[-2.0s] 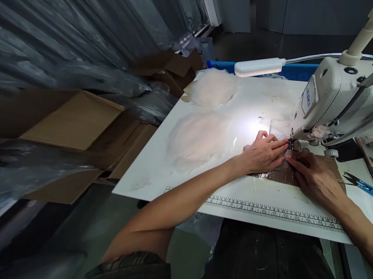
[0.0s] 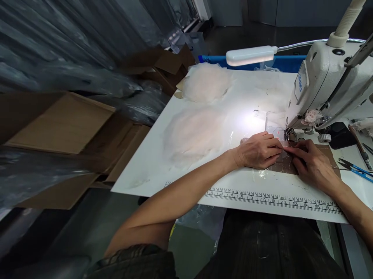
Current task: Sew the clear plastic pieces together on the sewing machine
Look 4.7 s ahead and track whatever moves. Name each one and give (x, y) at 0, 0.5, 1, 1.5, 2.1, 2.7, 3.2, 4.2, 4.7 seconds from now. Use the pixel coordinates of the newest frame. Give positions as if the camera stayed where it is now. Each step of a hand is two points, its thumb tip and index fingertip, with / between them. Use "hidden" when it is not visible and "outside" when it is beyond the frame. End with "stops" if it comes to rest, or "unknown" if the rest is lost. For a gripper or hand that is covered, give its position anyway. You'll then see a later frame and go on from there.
clear plastic piece: (277, 143) (277, 142) (278, 142) (278, 143) (278, 141) (277, 140) (276, 137) (273, 132) (270, 128)
left hand: (277, 154)/(278, 155) (278, 157)/(281, 155) (278, 157)/(280, 154) (278, 158)/(280, 155) (279, 158)/(277, 154) (279, 159)/(277, 151) (279, 154)/(280, 146) (280, 152)/(282, 135) (279, 152)/(282, 130)
right hand: (295, 155)/(284, 148) (294, 155)/(284, 148) (295, 155)/(284, 148) (295, 156)/(284, 148) (296, 156)/(284, 148) (294, 154)/(284, 144) (291, 151)/(285, 143) (301, 142)/(301, 142) (304, 144)/(309, 149)

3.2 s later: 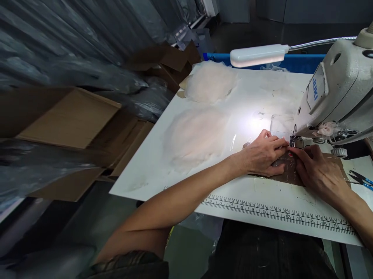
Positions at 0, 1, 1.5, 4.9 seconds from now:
clear plastic piece: (282, 143) (279, 138) (276, 134) (279, 147)
left hand: (284, 162)/(286, 153) (286, 161)/(289, 142) (285, 161)/(289, 136) (282, 141)/(286, 140)
right hand: (298, 159)/(291, 149) (310, 153)/(309, 151) (313, 154)/(317, 159) (363, 189)/(361, 186)

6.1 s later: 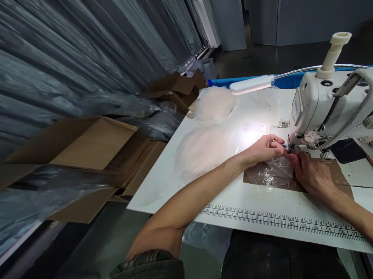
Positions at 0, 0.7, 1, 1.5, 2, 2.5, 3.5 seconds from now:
right hand: (291, 156)/(293, 158) (297, 149)/(295, 163) (300, 150)/(298, 163) (292, 154)/(293, 162) (284, 152)/(289, 161) (283, 152)/(289, 163) (322, 165)/(319, 171)

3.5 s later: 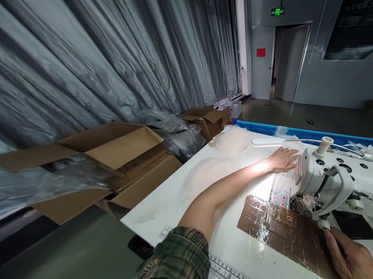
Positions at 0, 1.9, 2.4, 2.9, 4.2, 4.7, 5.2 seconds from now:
clear plastic piece: hidden (225, 189) (278, 220) (277, 222) (283, 211) (282, 215) (278, 225)

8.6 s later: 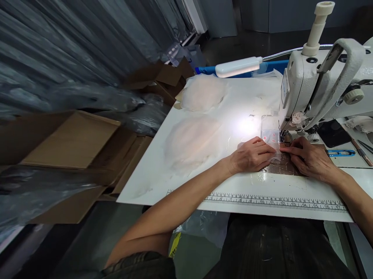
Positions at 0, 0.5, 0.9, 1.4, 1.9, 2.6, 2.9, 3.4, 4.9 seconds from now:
left hand: (270, 157)/(273, 158) (271, 156)/(272, 159) (276, 168)/(274, 150) (274, 163)/(273, 149) (277, 154)/(276, 142) (277, 150)/(278, 137) (275, 150)/(279, 137) (276, 149)/(279, 137) (272, 161)/(272, 160)
right hand: (291, 154)/(281, 148) (290, 161)/(277, 156) (290, 160)/(278, 157) (290, 160)/(278, 157) (290, 161)/(278, 156) (289, 157)/(279, 152) stops

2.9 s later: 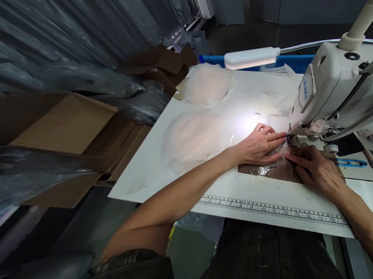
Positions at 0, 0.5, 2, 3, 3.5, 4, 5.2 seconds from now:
clear plastic piece: (280, 145) (280, 145) (279, 146) (279, 143) (274, 138) (272, 136) (261, 131)
left hand: (282, 154)/(286, 140) (283, 154)/(286, 140) (278, 166)/(277, 165) (280, 161)/(282, 152) (281, 159)/(282, 147) (281, 160)/(282, 143) (278, 154)/(278, 132)
right hand: (295, 164)/(285, 156) (296, 162)/(285, 156) (296, 163)/(285, 154) (293, 158)/(287, 148) (294, 158)/(289, 148) (311, 144)/(307, 156) unknown

